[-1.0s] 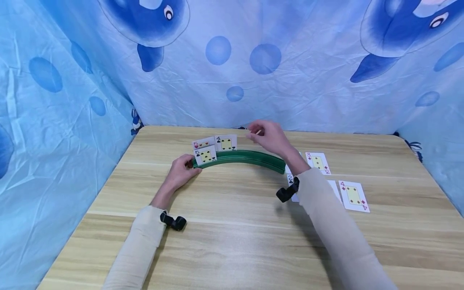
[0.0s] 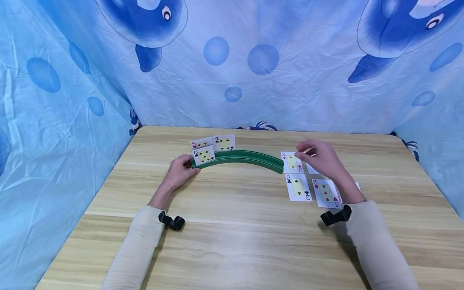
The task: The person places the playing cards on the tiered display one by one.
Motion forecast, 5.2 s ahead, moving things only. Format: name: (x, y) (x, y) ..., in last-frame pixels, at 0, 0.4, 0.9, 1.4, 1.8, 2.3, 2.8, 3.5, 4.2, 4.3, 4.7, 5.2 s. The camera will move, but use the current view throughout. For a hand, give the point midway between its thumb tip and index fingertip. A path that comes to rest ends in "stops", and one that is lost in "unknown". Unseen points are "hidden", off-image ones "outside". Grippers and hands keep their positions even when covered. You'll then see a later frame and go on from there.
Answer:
four of diamonds playing card: (358, 187) (358, 187) (358, 187) (358, 187) (358, 187) (351, 195) (352, 196) (354, 196) (359, 196) (359, 195) (359, 192) (342, 176)
right hand: (294, 151) (312, 161) (332, 175) (342, 187) (347, 194) (345, 198) (346, 200) (350, 194) (362, 192) (363, 192) (366, 188) (348, 171)

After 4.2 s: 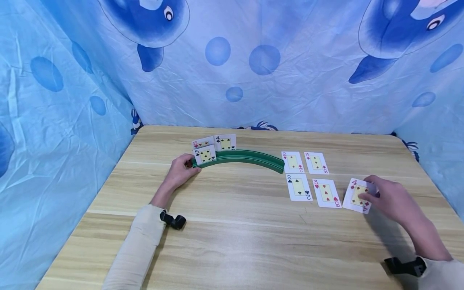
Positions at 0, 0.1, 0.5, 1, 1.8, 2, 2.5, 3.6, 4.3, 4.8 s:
four of diamonds playing card: (360, 196) (360, 195) (359, 192) (341, 175) (283, 145) (271, 143) (247, 140) (227, 148) stops
right hand: (362, 192) (363, 192) (366, 188) (349, 171) (286, 138) (274, 135) (249, 132) (227, 143) (227, 144) (236, 139)

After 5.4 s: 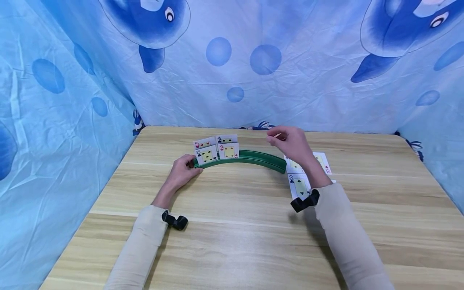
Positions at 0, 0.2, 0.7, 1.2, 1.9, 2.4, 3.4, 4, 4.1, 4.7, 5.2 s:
right hand: (263, 136) (276, 135) (299, 140) (309, 148) (314, 160) (313, 165) (312, 168) (312, 163) (313, 161) (319, 161) (330, 160)

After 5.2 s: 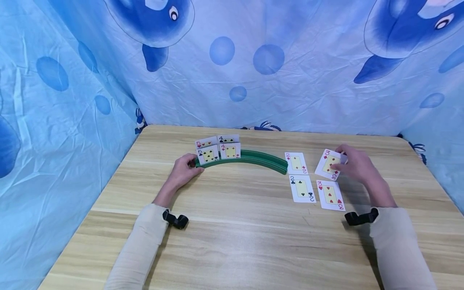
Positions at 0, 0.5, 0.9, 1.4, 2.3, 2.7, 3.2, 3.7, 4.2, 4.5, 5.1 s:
three of diamonds playing card: (330, 164) (330, 164) (326, 152) (314, 140) (282, 132) (271, 134) (259, 137) (254, 141) stops
right hand: (332, 160) (333, 161) (330, 147) (319, 134) (285, 126) (273, 129) (259, 131) (253, 135) (251, 138) (251, 138) (255, 138)

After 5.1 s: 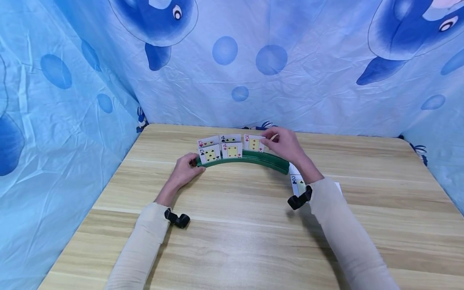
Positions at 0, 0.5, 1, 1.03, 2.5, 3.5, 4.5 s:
three of hearts playing card: (339, 188) (339, 188) (339, 188) (339, 188) (339, 188) (338, 200) (337, 201)
right hand: (258, 138) (279, 139) (295, 148) (295, 149) (322, 181) (326, 199) (325, 196)

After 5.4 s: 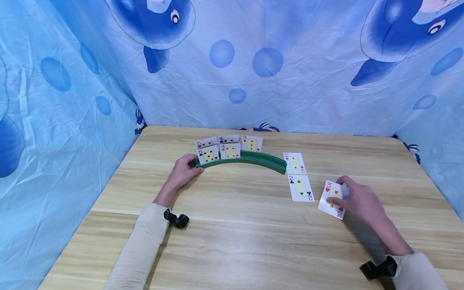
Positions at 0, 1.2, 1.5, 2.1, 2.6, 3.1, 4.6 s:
three of hearts playing card: (333, 200) (325, 177) (317, 172) (294, 160) (276, 153) (262, 149) (251, 152)
right hand: (331, 194) (329, 174) (319, 168) (298, 156) (279, 148) (263, 144) (250, 149)

